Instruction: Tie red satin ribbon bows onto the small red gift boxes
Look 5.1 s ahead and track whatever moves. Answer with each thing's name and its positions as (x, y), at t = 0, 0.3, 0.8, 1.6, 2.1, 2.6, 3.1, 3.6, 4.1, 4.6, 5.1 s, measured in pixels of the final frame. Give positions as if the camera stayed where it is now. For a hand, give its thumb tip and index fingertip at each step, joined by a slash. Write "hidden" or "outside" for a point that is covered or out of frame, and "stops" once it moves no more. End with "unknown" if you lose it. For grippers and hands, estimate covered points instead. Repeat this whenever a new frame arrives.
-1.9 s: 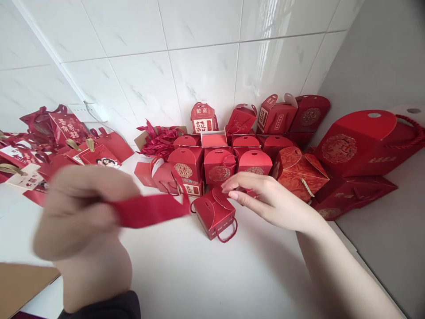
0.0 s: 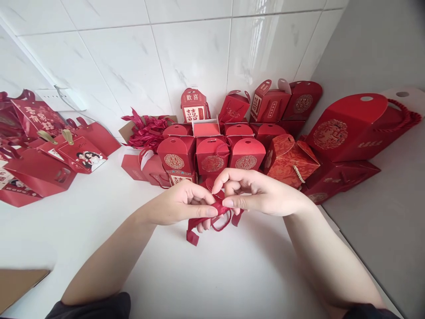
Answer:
red satin ribbon: (218, 207) (216, 217) (228, 189) (235, 224) (234, 223) (233, 220) (233, 220) (232, 219) (231, 223) (232, 224) (233, 227)
left hand: (218, 213)/(212, 222) (203, 234)/(201, 241) (161, 225)/(155, 233) (210, 205)/(205, 212) (207, 191)/(205, 195) (212, 197)/(207, 199) (211, 192)/(210, 185) (215, 192)/(213, 189) (213, 186)/(207, 195) (217, 217)/(205, 194) (201, 208)/(200, 187)
right hand: (225, 203)/(217, 196) (231, 206)/(228, 200) unknown

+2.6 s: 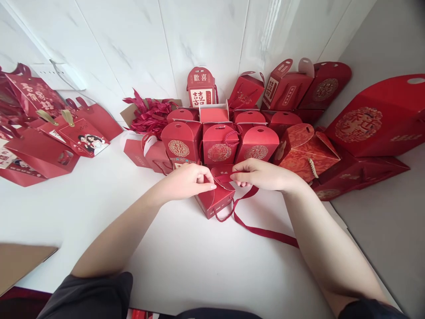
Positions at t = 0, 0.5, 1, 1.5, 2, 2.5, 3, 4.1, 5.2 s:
red satin ribbon: (238, 211) (238, 211) (237, 210) (236, 215) (238, 216) (238, 218) (236, 218) (236, 218) (221, 179)
left hand: (217, 187)/(211, 189) (216, 182)/(215, 175) (220, 182)/(217, 179) (218, 176)/(212, 185) (222, 208)/(209, 184) (204, 197)/(204, 176) (203, 196)/(207, 172) (201, 197)/(205, 174) (172, 149)/(181, 151)
right hand: (231, 179)/(241, 186) (227, 179)/(233, 186) (226, 178)/(233, 187) (220, 169)/(213, 165) (217, 173)/(225, 186) (217, 179)/(225, 188) (212, 177)/(215, 187) (210, 180)/(213, 190) (230, 166)/(236, 175)

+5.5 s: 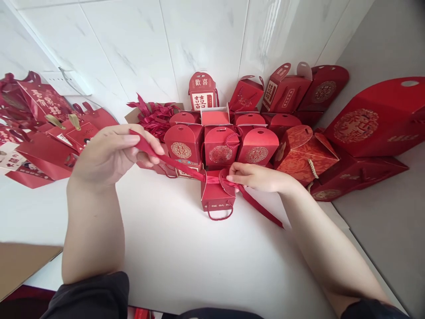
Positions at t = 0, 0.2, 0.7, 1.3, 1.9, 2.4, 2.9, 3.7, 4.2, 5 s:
small red gift box with cord handles: (218, 192) (218, 192) (204, 210) (207, 214) stops
red satin ribbon: (211, 178) (192, 174) (222, 185) (238, 189) (233, 187) (235, 178) (246, 174) (240, 163) (243, 186) (241, 182)
left hand: (144, 139)/(149, 152) (112, 132)/(117, 150) (171, 139)/(171, 117) (265, 172)/(254, 175) (258, 171)/(249, 172) (252, 158)/(248, 163) (246, 175)/(267, 171) (254, 148)/(253, 161) (258, 181)/(252, 194) (255, 171)/(250, 181)
right hand: (228, 178)/(234, 182) (239, 181)/(234, 176) (276, 141)/(281, 131) (276, 156)/(274, 147) (264, 167)/(263, 169) (274, 147)/(275, 149) (280, 142)/(291, 142) (269, 150)/(267, 158) (270, 145)/(271, 162) (266, 149)/(277, 148)

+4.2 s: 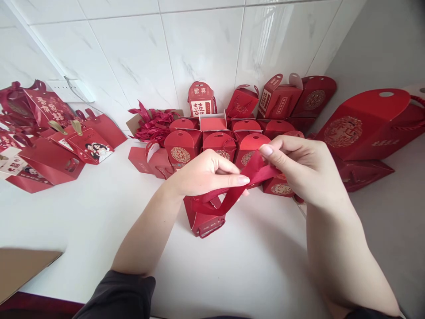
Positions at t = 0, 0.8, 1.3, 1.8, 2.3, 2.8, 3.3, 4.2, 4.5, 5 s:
small red gift box with cord handles: (206, 215) (206, 215) (206, 215) (206, 215) (215, 215) (215, 213) (215, 213) (203, 212) (202, 219) (203, 224)
red satin ribbon: (239, 188) (237, 185) (234, 180) (245, 165) (257, 160) (248, 155) (250, 149) (207, 159) (203, 165) (203, 172)
left hand: (252, 183)/(248, 195) (250, 174)/(246, 183) (247, 168)/(235, 179) (250, 180)/(246, 182) (250, 193)/(249, 192) (252, 151)/(250, 169) (250, 149)/(246, 168) (216, 124)/(218, 147) (204, 119)/(208, 137) (200, 116)/(202, 143)
right hand: (262, 150)/(265, 165) (259, 154)/(269, 152) (263, 146)/(264, 153) (261, 144)/(265, 149) (289, 128)/(296, 136) (259, 150)/(267, 142) (282, 136)/(264, 144) (206, 199)/(195, 197) (209, 203)/(201, 205) (216, 208)/(209, 208)

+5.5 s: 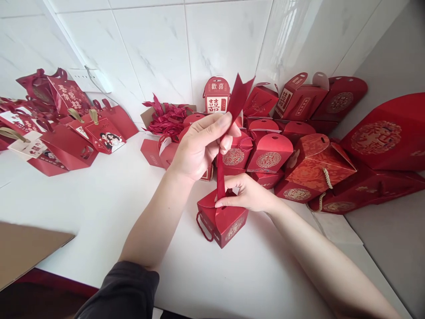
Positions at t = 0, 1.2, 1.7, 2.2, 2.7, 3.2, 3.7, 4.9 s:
small red gift box with cord handles: (222, 218) (222, 212) (223, 211) (224, 211) (227, 212) (227, 208) (235, 222) (233, 218)
red satin ribbon: (220, 167) (215, 163) (217, 166) (218, 195) (221, 191) (226, 186) (227, 189) (246, 198)
left hand: (227, 109)/(225, 136) (209, 111)/(196, 132) (217, 114)/(215, 135) (204, 202)/(203, 205) (218, 204)/(218, 202) (229, 210)/(221, 199) (231, 207)/(231, 204) (237, 201)/(234, 213)
right hand: (217, 208)/(215, 206) (216, 206)/(219, 202) (217, 204)/(220, 203) (223, 209)/(219, 206) (225, 207)/(222, 201) (228, 204)/(225, 197) (231, 205)/(228, 200) (292, 158)/(291, 171)

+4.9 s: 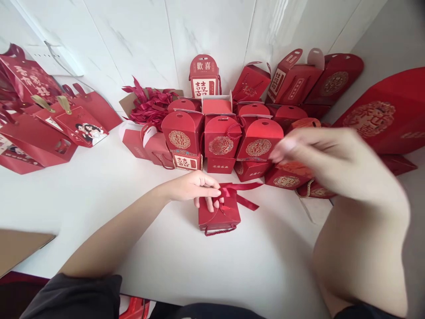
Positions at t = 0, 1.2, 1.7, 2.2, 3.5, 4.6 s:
small red gift box with cord handles: (218, 211) (221, 211) (220, 211) (223, 210) (221, 207) (220, 198)
red satin ribbon: (232, 190) (226, 189) (227, 189) (234, 181) (222, 186) (223, 180)
left hand: (224, 193)/(221, 205) (226, 194)/(223, 206) (226, 194)/(224, 205) (229, 192)/(231, 201) (230, 183)/(231, 196) (229, 180)/(229, 185)
right hand: (278, 146)/(277, 160) (232, 182)/(234, 189) (239, 190)/(235, 191) (240, 181)/(230, 184) (226, 178)/(228, 189) (228, 203)/(236, 212)

